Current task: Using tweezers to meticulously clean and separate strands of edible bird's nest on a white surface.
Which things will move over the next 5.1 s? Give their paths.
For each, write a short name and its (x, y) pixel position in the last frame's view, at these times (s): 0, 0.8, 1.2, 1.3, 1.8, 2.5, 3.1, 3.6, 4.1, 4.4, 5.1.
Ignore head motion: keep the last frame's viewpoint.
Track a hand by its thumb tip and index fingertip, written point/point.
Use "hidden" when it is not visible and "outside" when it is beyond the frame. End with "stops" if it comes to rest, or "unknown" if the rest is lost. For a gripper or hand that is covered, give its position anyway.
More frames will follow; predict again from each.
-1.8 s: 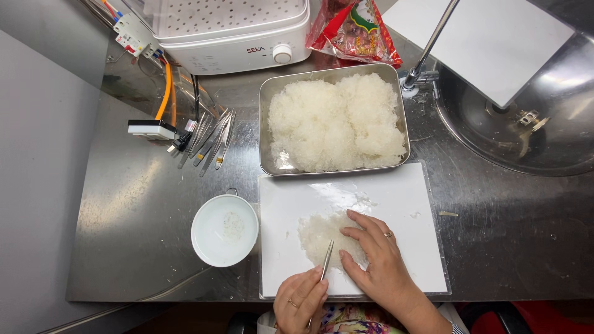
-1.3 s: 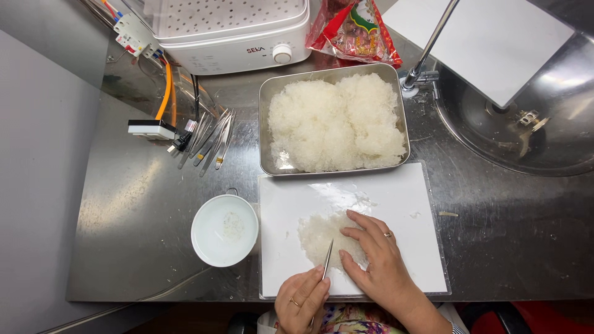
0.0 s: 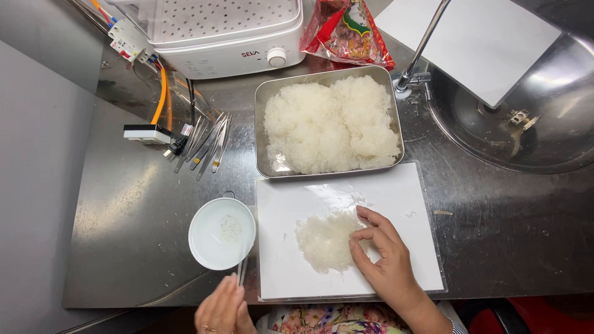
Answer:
pointed metal tweezers: (241, 273) (247, 277) (271, 284) (272, 284) (279, 274) (288, 262) (290, 260) (293, 261) (291, 260) (293, 260) (302, 260)
small clump of wet bird's nest: (329, 241) (314, 241) (311, 235) (310, 238) (348, 247) (323, 238) stops
left hand: (244, 304)/(242, 288) (236, 314)/(238, 300) (245, 308)/(255, 292) (244, 303)/(256, 289) (259, 292)/(264, 280) (283, 285)/(284, 275) (285, 286)/(286, 277) (287, 285)/(289, 276) (284, 285)/(286, 277) (286, 283)/(289, 275) (297, 283)/(300, 274)
right hand: (353, 243)/(351, 240) (302, 266)/(311, 219) (320, 243)/(311, 224) (314, 244)/(311, 227) (358, 240)/(355, 217) (323, 253)/(309, 239) (324, 249)/(314, 235) stops

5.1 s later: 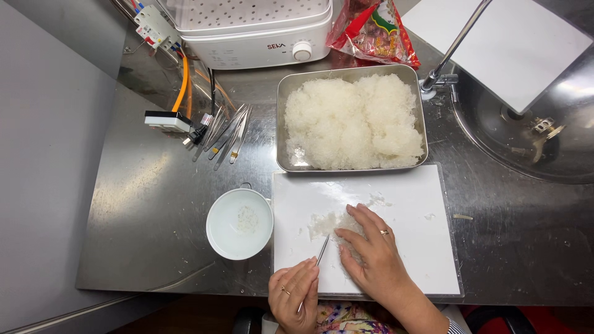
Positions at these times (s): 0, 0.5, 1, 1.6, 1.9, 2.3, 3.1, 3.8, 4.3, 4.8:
pointed metal tweezers: (320, 255) (318, 258) (324, 267) (248, 263) (282, 268) (320, 256) (331, 267) (342, 271) (341, 270) (333, 270)
left hand: (314, 278)/(318, 269) (311, 280)/(313, 274) (312, 285)/(316, 278) (251, 288)/(251, 280) (283, 295)/(280, 286) (316, 279)/(320, 272) (324, 293)/(327, 284) (331, 296)/(335, 287) (331, 296)/(334, 287) (325, 296)/(327, 287)
right hand: (342, 245)/(337, 233) (343, 246)/(338, 235) (339, 250)/(338, 241) (356, 259)/(363, 225) (356, 251)/(360, 221) (363, 246)/(364, 222) (377, 250)/(374, 224) (361, 252)/(366, 225) stops

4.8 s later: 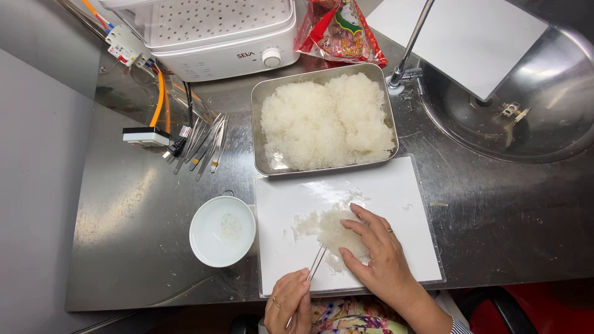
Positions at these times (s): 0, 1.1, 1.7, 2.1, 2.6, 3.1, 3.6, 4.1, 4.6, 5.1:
pointed metal tweezers: (315, 266) (323, 267) (331, 268) (331, 269) (332, 267) (331, 267) (315, 269) (219, 274) (328, 261) (311, 257)
left hand: (308, 293)/(309, 284) (313, 295)/(316, 286) (321, 295)/(324, 286) (320, 295)/(323, 286) (321, 295)/(324, 284) (320, 294)/(323, 284) (303, 298)/(305, 287) (222, 300)/(219, 292) (318, 289)/(322, 279) (302, 283)/(307, 274)
right hand: (342, 247)/(343, 222) (341, 251)/(343, 230) (348, 248)/(343, 248) (348, 247)/(343, 248) (349, 246)/(342, 245) (349, 246)/(344, 246) (349, 246)/(344, 245) (360, 242)/(350, 237) (361, 241)/(355, 236) (363, 235)/(352, 224)

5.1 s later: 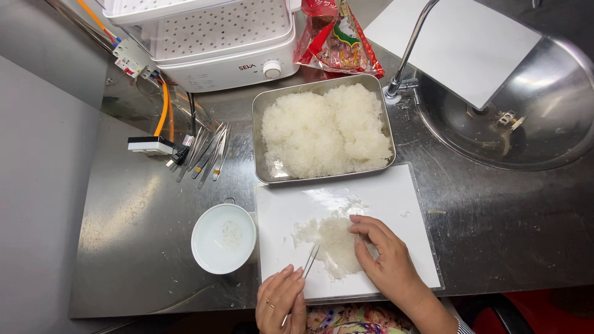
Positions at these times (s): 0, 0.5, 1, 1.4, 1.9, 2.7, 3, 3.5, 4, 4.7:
pointed metal tweezers: (309, 264) (304, 253) (315, 250) (317, 265) (315, 260) (321, 259) (321, 258) (320, 263) (332, 269) (333, 271)
left hand: (301, 290)/(305, 281) (300, 274)/(305, 265) (309, 279)/(314, 268) (307, 292)/(313, 282) (306, 289)/(311, 280) (314, 287)/(319, 276) (314, 286)/(319, 275) (308, 292)/(314, 281) (314, 293)/(322, 285) (313, 294)/(321, 284)
right hand: (361, 242)/(350, 232) (357, 245)/(348, 229) (353, 248)/(346, 222) (350, 249)/(343, 232) (354, 251)/(339, 236) (353, 249)/(341, 236) (353, 249)/(341, 235) (351, 250)/(342, 234) (348, 253)/(345, 247) (348, 256)/(344, 249)

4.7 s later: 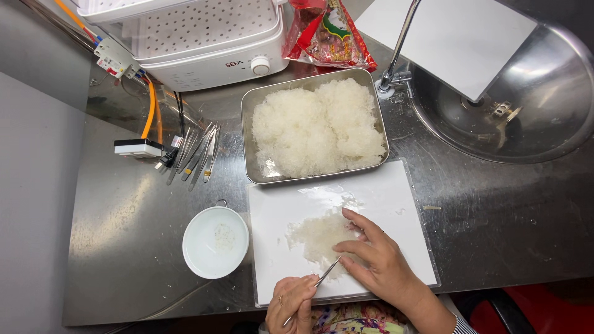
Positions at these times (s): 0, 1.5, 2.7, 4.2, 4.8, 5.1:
pointed metal tweezers: (326, 273) (230, 277) (340, 268) (339, 269) (337, 269) (336, 273)
left hand: (306, 298)/(314, 287) (228, 313)/(228, 299) (327, 299)/(332, 288) (326, 298)/(332, 286) (322, 297)/(328, 286) (320, 298)/(327, 287)
right hand: (342, 257)/(337, 250) (362, 241)/(352, 236) (356, 248)/(353, 243) (357, 248)/(353, 243) (352, 256)/(351, 238) (349, 256)/(347, 246)

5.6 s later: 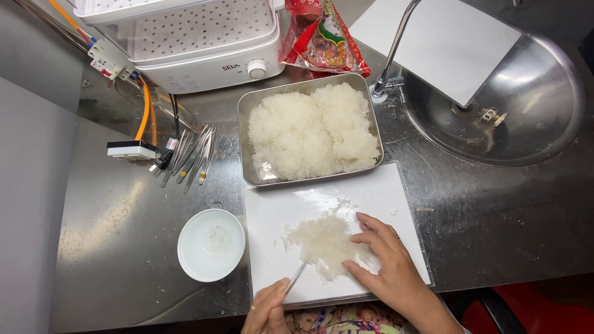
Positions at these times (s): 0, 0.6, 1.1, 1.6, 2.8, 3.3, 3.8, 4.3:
pointed metal tweezers: (294, 279) (222, 288) (305, 260) (298, 265) (295, 250) stops
left hand: (278, 308)/(286, 290) (221, 317)/(221, 306) (302, 285)/(305, 275) (289, 292)/(297, 282) (289, 278)/(294, 268) stops
right hand: (346, 265)/(350, 240) (324, 261)/(329, 227) (328, 255)/(324, 222) (327, 256)/(317, 237) (319, 238)/(311, 224) stops

